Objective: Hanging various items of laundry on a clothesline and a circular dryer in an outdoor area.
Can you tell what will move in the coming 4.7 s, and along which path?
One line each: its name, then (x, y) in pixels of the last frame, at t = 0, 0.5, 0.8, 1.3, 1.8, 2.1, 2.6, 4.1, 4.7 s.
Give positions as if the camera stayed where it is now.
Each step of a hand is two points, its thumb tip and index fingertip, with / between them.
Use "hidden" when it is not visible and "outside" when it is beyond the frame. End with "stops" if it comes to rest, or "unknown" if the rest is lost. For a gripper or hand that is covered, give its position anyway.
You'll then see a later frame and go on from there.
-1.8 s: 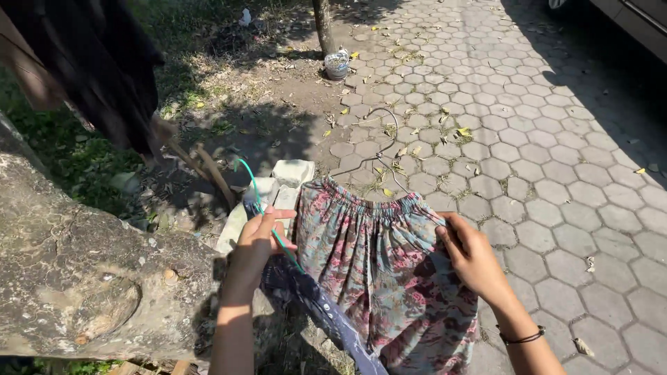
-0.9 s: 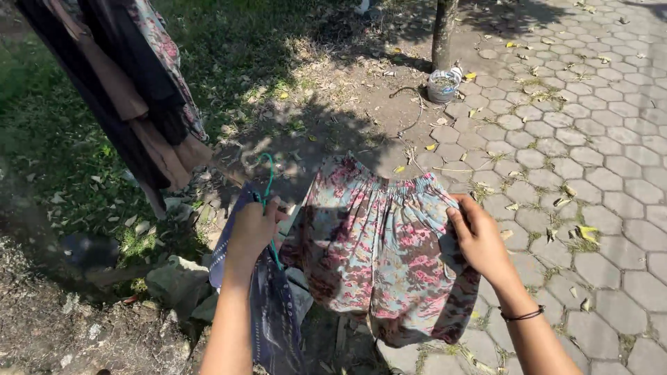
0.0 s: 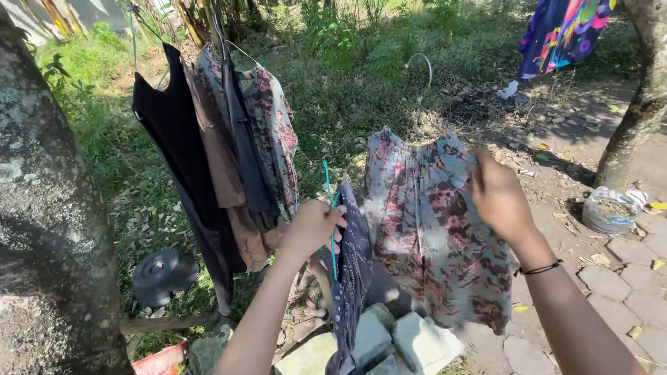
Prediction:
floral shorts on wire hanger: (438, 224) (355, 97) (329, 97) (330, 74) (330, 74) (318, 101) (317, 87) (300, 113) hidden
navy dotted shorts on green hanger: (351, 276) (334, 212) (332, 194) (386, 161) (479, 124) (497, 128) (364, 73) (307, 83) hidden
left hand: (342, 207)/(340, 225) (307, 146)/(318, 153) (303, 137)/(312, 143) (341, 120)/(348, 119) (398, 72)/(391, 77) (348, 83)/(348, 70) (337, 95)/(342, 74) (325, 234)/(322, 218) outside
right hand: (469, 167)/(471, 156) (365, 39)/(366, 20) (328, 31)/(325, 11) (355, 106)/(351, 103) (483, 118)/(468, 118) (508, 88)/(491, 87) (351, 35)/(347, 28) (347, 211)/(341, 214) outside

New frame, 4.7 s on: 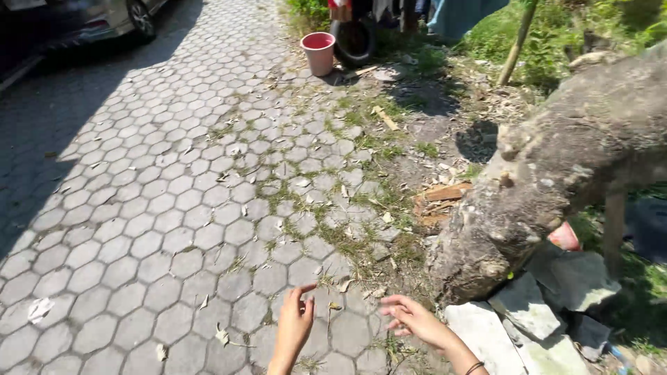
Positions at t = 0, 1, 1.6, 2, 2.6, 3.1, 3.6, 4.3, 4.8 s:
left hand: (313, 297)/(315, 285) (54, 266)/(52, 261) outside outside outside outside outside outside outside
right hand: (395, 309)/(385, 303) (149, 175)/(146, 186) (24, 143)/(26, 152) outside outside outside outside outside outside

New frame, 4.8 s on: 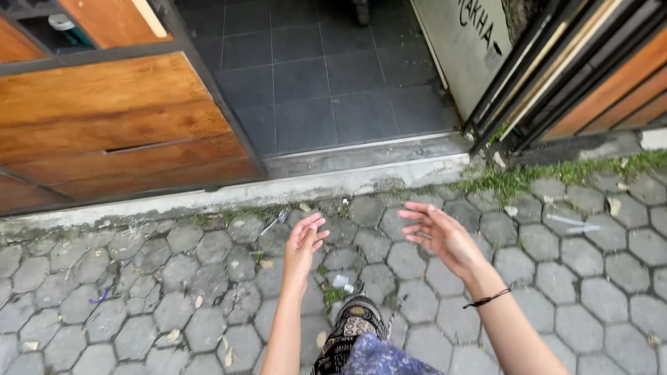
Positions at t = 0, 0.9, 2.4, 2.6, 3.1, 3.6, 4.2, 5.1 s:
left hand: (313, 228)/(318, 219) (309, 17)/(311, 16) outside outside outside outside outside outside
right hand: (430, 208)/(406, 207) outside/(361, 1) outside outside outside outside outside outside

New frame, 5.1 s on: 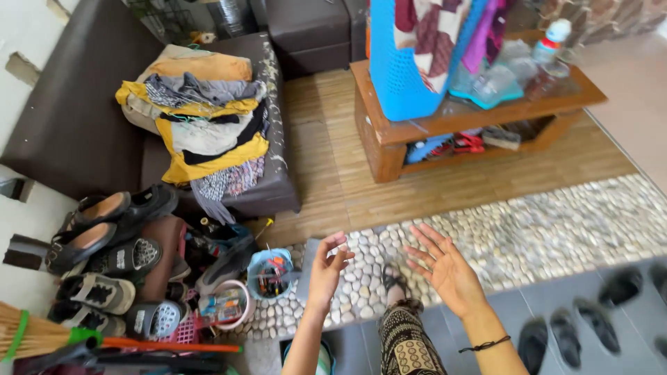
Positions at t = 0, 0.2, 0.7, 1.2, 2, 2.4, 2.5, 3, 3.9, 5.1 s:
yellow shirt on hanger: (203, 167) (203, 167) (203, 167) (203, 167) (203, 167) (203, 167) (203, 167) (203, 167) (203, 167) (186, 160)
black top on hanger: (224, 149) (224, 149) (224, 149) (224, 149) (224, 149) (224, 149) (224, 149) (224, 149) (224, 149) (249, 127)
gray garment on hanger: (214, 92) (214, 92) (214, 92) (214, 92) (214, 92) (214, 92) (214, 92) (214, 92) (213, 70) (168, 18)
left hand: (343, 247)/(342, 236) (335, 186)/(332, 179) (311, 110)/(307, 108) (246, 94)/(244, 94) (200, 123)/(197, 125) (225, 153)/(221, 165) (229, 154)/(224, 170) (216, 144)/(218, 151) (208, 77)/(201, 77) (212, 67)/(205, 72)
right hand: (448, 236)/(420, 225) (425, 147)/(398, 149) (381, 54)/(360, 68) (289, 25)/(278, 42) (210, 60)/(209, 71) (229, 109)/(225, 112) (229, 110)/(226, 113) (224, 109)/(225, 113) (201, 31)/(202, 37) (200, 50)/(189, 55)

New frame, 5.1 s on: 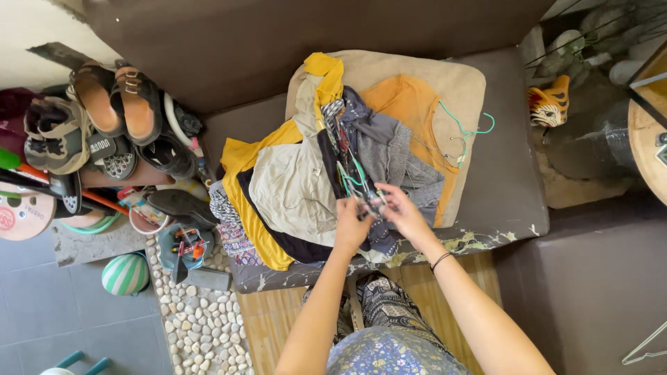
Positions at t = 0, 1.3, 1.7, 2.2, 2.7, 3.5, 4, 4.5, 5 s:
yellow shirt on hanger: (261, 167) (355, 148) (346, 141) (343, 121) (353, 114) (354, 113) (337, 118) (340, 113) (348, 156)
black top on hanger: (313, 245) (334, 197) (335, 200) (351, 191) (365, 192) (358, 180) (349, 182) (348, 170) (340, 206)
light beige top on hanger: (292, 193) (292, 193) (292, 193) (292, 193) (302, 186) (302, 192) (308, 208) (310, 213) (301, 209)
black-and-white patterned garment on hanger: (342, 141) (378, 157) (369, 155) (370, 151) (387, 149) (382, 146) (372, 165) (375, 171) (381, 181)
left hand: (372, 215)/(363, 204) (324, 217)/(334, 213) (320, 226)/(314, 217) (387, 241)/(383, 215) (306, 223)/(295, 216) (366, 225)/(367, 219) (385, 243)/(379, 234) (389, 238)/(380, 221) (352, 228)/(347, 216)
right hand: (382, 209)/(378, 186) (420, 194)/(407, 200) (388, 222)/(374, 226) (400, 224)/(395, 222) (418, 208)/(405, 203) (389, 217)/(376, 215) (390, 243)/(380, 238) (393, 229)/(380, 225) (416, 216)/(409, 202)

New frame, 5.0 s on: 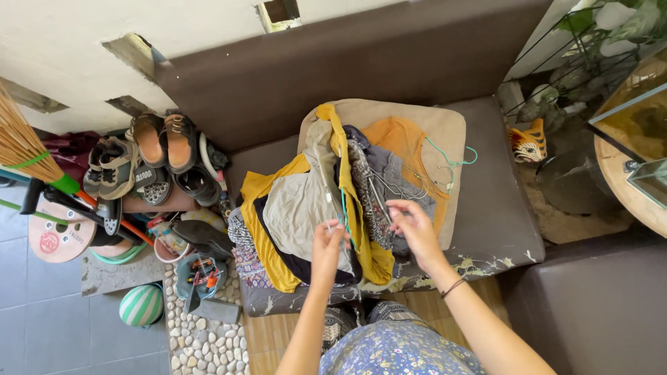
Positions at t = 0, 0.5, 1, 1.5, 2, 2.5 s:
yellow shirt on hanger: (349, 187) (334, 160) (337, 160) (342, 156) (341, 145) (337, 145)
black top on hanger: (339, 224) (335, 197) (335, 194) (342, 197) (347, 187) (345, 185)
light beige top on hanger: (300, 208) (306, 213) (314, 200) (328, 176) (335, 174) (334, 175)
black-and-white patterned garment on hanger: (368, 193) (356, 177) (360, 193) (367, 197) (365, 175) (359, 172)
gray garment on hanger: (401, 182) (401, 182) (401, 182) (397, 217) (399, 194) (401, 184)
left hand: (342, 228)/(339, 220) (356, 226)/(353, 219) (356, 216)/(356, 217) (350, 217)/(349, 217) (376, 219)/(366, 216) (373, 219)/(364, 216)
right hand: (392, 213)/(387, 204) (363, 226)/(357, 213) (397, 212)/(393, 203) (423, 214)/(431, 207) (394, 222)/(395, 224) (389, 219)/(384, 211)

